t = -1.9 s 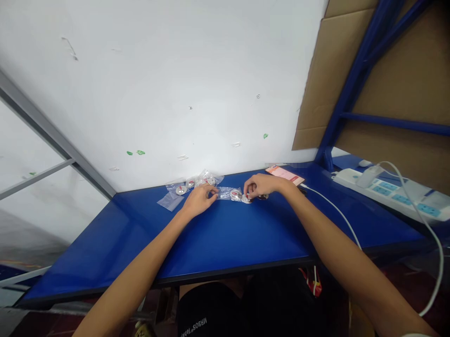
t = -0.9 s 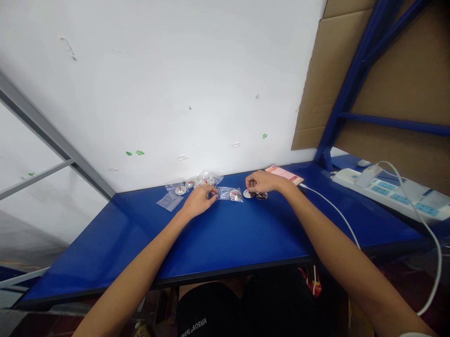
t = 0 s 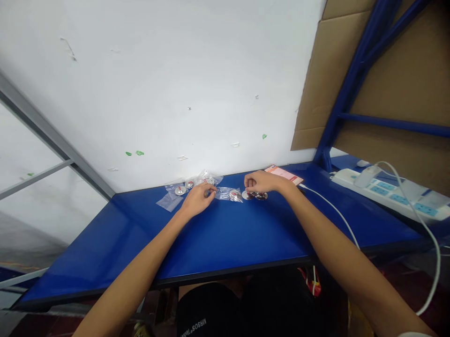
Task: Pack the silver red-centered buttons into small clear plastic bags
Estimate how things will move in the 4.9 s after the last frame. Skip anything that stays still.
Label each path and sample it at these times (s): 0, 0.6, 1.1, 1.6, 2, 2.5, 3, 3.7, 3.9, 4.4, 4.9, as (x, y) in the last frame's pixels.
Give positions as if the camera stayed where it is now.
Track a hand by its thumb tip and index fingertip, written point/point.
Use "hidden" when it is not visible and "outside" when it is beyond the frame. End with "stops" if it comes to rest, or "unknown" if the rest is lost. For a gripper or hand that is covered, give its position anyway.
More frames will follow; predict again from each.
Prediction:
left hand: (214, 192)/(217, 192) (214, 186)/(214, 193) (220, 191)/(221, 187) stops
right hand: (247, 194)/(247, 190) (230, 197)/(224, 188) (222, 194)/(227, 187) (223, 190)/(224, 187) (224, 187)/(227, 185) (225, 184)/(225, 183) (226, 184)/(224, 184) (223, 188)/(223, 191) (224, 188)/(222, 188) (226, 185)/(221, 185) (225, 184)/(221, 186)

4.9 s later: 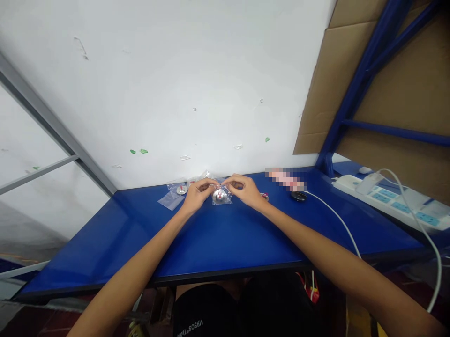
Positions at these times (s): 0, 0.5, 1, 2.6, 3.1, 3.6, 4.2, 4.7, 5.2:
clear plastic bag with buttons inside: (221, 194) (221, 193) (221, 196) (201, 194) (201, 194) hidden hidden hidden hidden
small clear plastic bag: (170, 200) (170, 200) (170, 200) (169, 203) (158, 177) (223, 184) (221, 187) (222, 190) (221, 195)
left hand: (218, 187)/(220, 186) (215, 187)/(219, 189) (220, 190)/(220, 187) (168, 201)/(166, 195) (161, 172)/(157, 170) (220, 187)/(217, 185) (214, 186)/(212, 174) (215, 191)/(224, 178) (214, 192)/(223, 183)
right hand: (227, 185)/(223, 187) (227, 186)/(224, 187) (224, 191)/(222, 191) (229, 193)/(223, 193) (231, 187)/(226, 187) (225, 191)/(225, 179) (228, 186)/(226, 186) (224, 191)/(226, 188) (223, 195)/(224, 190)

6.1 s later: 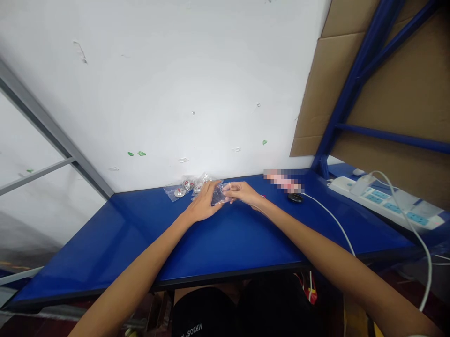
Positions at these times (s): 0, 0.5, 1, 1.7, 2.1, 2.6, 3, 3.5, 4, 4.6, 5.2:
small clear plastic bag: (220, 194) (221, 193) (223, 195) (225, 198) (222, 194) (220, 189) (219, 188) (220, 189) (218, 190) (219, 194) (211, 184)
silver red-centered button: hidden hidden hidden hidden hidden (247, 199) (246, 199) (233, 189) (224, 191) (214, 194) (204, 188)
left hand: (222, 202)/(223, 183) (222, 203)/(223, 184) (219, 198)/(223, 182) (223, 207)/(225, 192) (221, 202)/(221, 190) (216, 196)/(213, 190) (214, 196)/(211, 190) (216, 198)/(214, 191) (216, 199)/(214, 194) (223, 202)/(223, 198) (214, 193)/(211, 190)
right hand: (222, 194)/(222, 193) (221, 198)/(220, 191) (220, 197)/(221, 194) (221, 202)/(222, 192) (222, 197)/(222, 190) (244, 182)/(246, 181) (246, 198)/(248, 197) (232, 188)/(235, 181) (228, 193)/(224, 189) (226, 188)/(220, 184) (260, 210)/(260, 199)

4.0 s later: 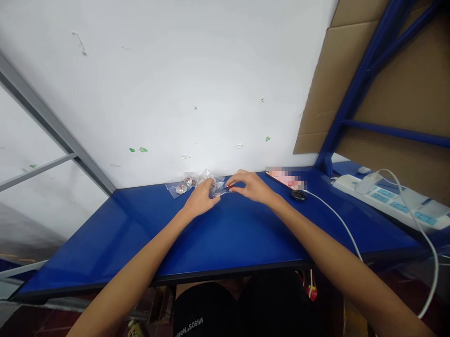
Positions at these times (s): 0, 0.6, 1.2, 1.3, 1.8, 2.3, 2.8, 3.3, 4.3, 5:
small clear plastic bag: (219, 187) (221, 190) (213, 180) (216, 183) (218, 185) (224, 187) (224, 190) (218, 188) (229, 193) (229, 209)
silver red-centered button: (226, 188) (215, 191) (206, 185) (208, 188) (210, 190) (212, 191) hidden hidden hidden hidden
silver red-centered button: hidden hidden (261, 199) (259, 199) (245, 189) (234, 185) (222, 190) (215, 189) hidden hidden
left hand: (218, 196)/(216, 191) (225, 200)/(225, 195) (216, 190)/(213, 187) (216, 192)/(213, 187) (216, 194)/(212, 186) (216, 193)/(215, 184) (223, 193)/(218, 186) (223, 190)/(216, 185) (227, 193)/(229, 193) (228, 202)/(228, 203)
right hand: (230, 190)/(226, 186) (228, 185)/(222, 181) (262, 207)/(262, 196) (262, 208)/(262, 197) (247, 193)/(250, 191) (235, 188)/(239, 179) (225, 192)/(233, 184) (225, 186)/(229, 185) (225, 187)/(229, 187) (233, 201)/(237, 203)

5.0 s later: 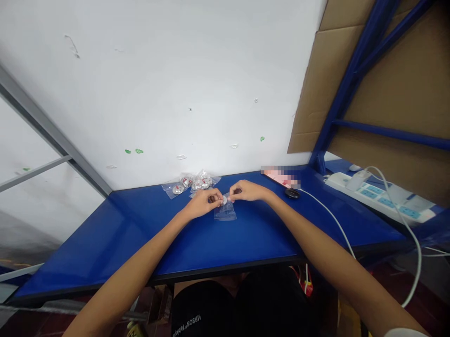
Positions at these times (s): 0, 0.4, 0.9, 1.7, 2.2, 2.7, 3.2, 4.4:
small clear plastic bag: (225, 208) (223, 206) (225, 202) (222, 198) (224, 196) stops
left hand: (224, 201)/(224, 202) (226, 223)/(226, 212) (224, 209)/(221, 209) (219, 205)/(222, 208) (218, 201)/(220, 202) (221, 199)/(221, 200) (217, 194)/(221, 197) (220, 196)/(223, 197)
right hand: (228, 200)/(233, 202) (232, 222)/(229, 214) (233, 209)/(233, 209) (231, 203)/(228, 205) (231, 199)/(227, 198) (233, 197)/(226, 195) (226, 196)/(225, 195) (224, 197)/(223, 198)

